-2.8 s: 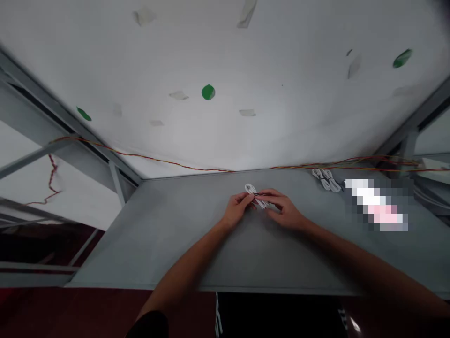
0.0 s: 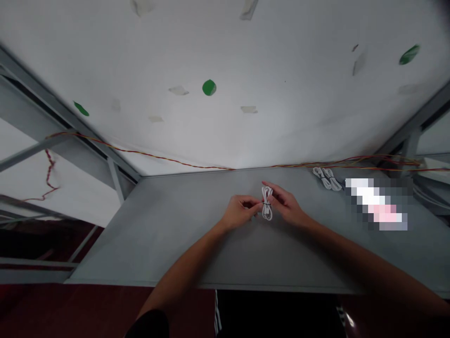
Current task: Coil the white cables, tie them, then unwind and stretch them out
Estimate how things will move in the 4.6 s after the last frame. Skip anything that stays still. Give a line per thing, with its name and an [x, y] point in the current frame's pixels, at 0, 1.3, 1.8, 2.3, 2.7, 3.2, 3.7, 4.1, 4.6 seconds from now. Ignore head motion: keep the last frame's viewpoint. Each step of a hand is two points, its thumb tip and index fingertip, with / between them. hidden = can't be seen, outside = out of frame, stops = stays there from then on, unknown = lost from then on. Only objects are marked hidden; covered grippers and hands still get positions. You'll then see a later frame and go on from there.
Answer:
white cable: [267, 203] [268, 209] [285, 185] [277, 187] [263, 203] [185, 184] [185, 188] stops
white cable: [322, 178] [322, 178] [322, 178] [322, 178] [322, 178] [316, 173] [278, 184] [265, 193] [265, 203]
black twist tie: [266, 203] [266, 205] [232, 184] [212, 178] stops
black twist tie: hidden hidden hidden hidden hidden hidden [278, 185] [264, 196] [265, 205]
left hand: [266, 205]/[264, 210] [260, 213]/[263, 208] [227, 186]/[227, 186] [218, 180]/[214, 174] [266, 212]/[270, 199] [188, 187]/[182, 184] [245, 192]/[244, 183] [265, 205]/[265, 195] [258, 203]/[258, 195]
right hand: [268, 197]/[262, 183] [263, 200]/[260, 195] [290, 178]/[293, 177] [279, 180]/[279, 177] [262, 204]/[256, 198] [321, 177]/[320, 173] [279, 180]/[280, 179] [268, 192]/[268, 192] [265, 195]/[264, 199]

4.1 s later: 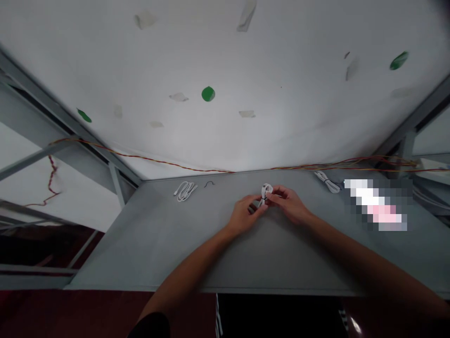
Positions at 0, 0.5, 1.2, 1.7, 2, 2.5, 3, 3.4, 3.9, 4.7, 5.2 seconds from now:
white cable: [265, 195] [264, 206] [270, 209] [269, 204] [268, 205] [257, 203] [265, 205] [266, 206] [268, 204] [262, 213] [262, 205]
black twist tie: [264, 198] [265, 208] [269, 207] [269, 206] [268, 207] [257, 201] [262, 208] [264, 205] [266, 203] [261, 207] [260, 205]
left hand: [266, 207]/[265, 197] [258, 205]/[258, 198] [256, 209]/[265, 205] [260, 211]/[263, 207] [259, 211]/[265, 208] [250, 204]/[254, 201] [257, 205]/[259, 206] [264, 205]/[260, 211] [267, 208]/[264, 207] [261, 212]/[260, 214] [257, 208]/[256, 211]
right hand: [268, 195]/[268, 195] [265, 197]/[264, 201] [267, 198]/[263, 192] [269, 195]/[265, 188] [268, 197]/[264, 190] [266, 201]/[267, 210] [259, 214]/[259, 208] [268, 205]/[263, 208] [268, 204]/[261, 203] [267, 212]/[261, 209] [264, 210]/[262, 212]

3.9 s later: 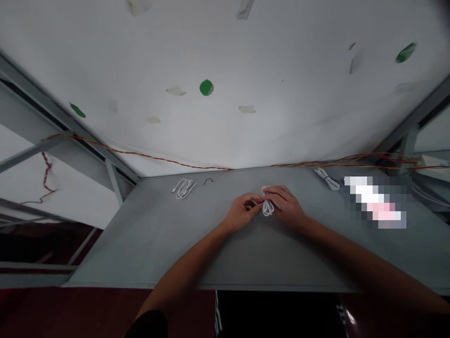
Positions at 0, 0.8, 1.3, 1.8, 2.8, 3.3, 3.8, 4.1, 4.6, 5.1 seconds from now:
white cable: [267, 202] [262, 210] [261, 203] [270, 189] [193, 183] [188, 185] [183, 187] [188, 188] stops
white cable: [327, 178] [327, 178] [327, 178] [327, 178] [320, 172] [304, 176] [278, 182] [274, 181] [270, 198] [263, 194]
black twist tie: [265, 200] [260, 204] [259, 203] [212, 180] [212, 180] [212, 180] [209, 185] [220, 187] stops
black twist tie: [326, 177] [326, 177] [326, 177] [326, 177] hidden hidden hidden hidden hidden [262, 195]
left hand: [266, 205]/[263, 204] [260, 210]/[259, 211] [257, 205]/[255, 209] [210, 183]/[210, 186] [198, 183]/[191, 186] [190, 187]/[186, 190] [202, 186]/[204, 184] [211, 185]/[214, 182] [262, 206]/[264, 195] [255, 198]/[254, 199]
right hand: [267, 201]/[261, 201] [266, 209]/[260, 206] [264, 207]/[261, 209] [266, 193]/[271, 199] [316, 178]/[316, 171] [308, 182]/[307, 177] [283, 186]/[278, 180] [279, 186]/[274, 179] [265, 200]/[260, 191] [269, 204]/[267, 210]

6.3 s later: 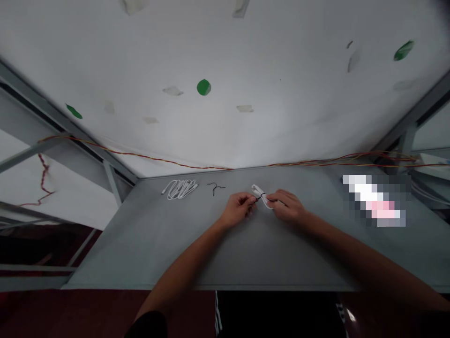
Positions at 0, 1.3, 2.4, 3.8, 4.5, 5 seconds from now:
black twist tie: [261, 196] [258, 196] [262, 196] [262, 199] [259, 196] [222, 180]
left hand: [256, 198]/[256, 203] [250, 201]/[255, 199] [262, 204]/[264, 203] [259, 197]/[259, 198] [256, 201]/[258, 196] [220, 180]/[220, 179]
right hand: [270, 203]/[269, 209] [264, 194]/[263, 199] [265, 197]/[265, 188] [265, 202]/[261, 192] [262, 201]/[258, 192] [264, 202]/[257, 199]

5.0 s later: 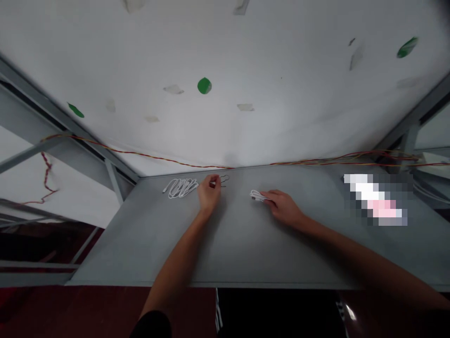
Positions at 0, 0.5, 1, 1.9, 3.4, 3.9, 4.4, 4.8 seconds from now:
white cable: [259, 196] [264, 195] [260, 200] [258, 206] [261, 190] [259, 190] [258, 200] [261, 196]
left hand: [220, 179]/[221, 178] [258, 199]/[258, 190] [260, 198]/[258, 197] [261, 199]/[263, 197] [238, 184]/[236, 182] [242, 186]/[238, 179] [260, 198]/[260, 203] [260, 201]/[260, 197]
right hand: [264, 200]/[257, 198] [264, 196]/[258, 192] [260, 199]/[259, 196] [263, 196]/[260, 195] [278, 177]/[276, 179] [273, 188]/[269, 181] [265, 194]/[264, 190] [270, 186]/[266, 183]

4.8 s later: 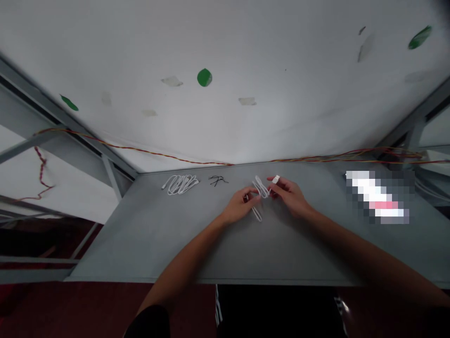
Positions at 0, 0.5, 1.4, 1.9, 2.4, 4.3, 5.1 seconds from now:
white cable: [261, 193] [257, 197] [253, 183] [248, 188] [254, 193] [251, 211] [272, 211]
left hand: [260, 198]/[260, 194] [255, 191]/[250, 187] [218, 172]/[217, 173] [111, 188]/[120, 192] [176, 166]/[179, 166] [227, 184]/[217, 189] [278, 236]/[264, 214]
right hand: [270, 183]/[267, 180] [266, 193]/[258, 191] [295, 165]/[293, 169] unknown

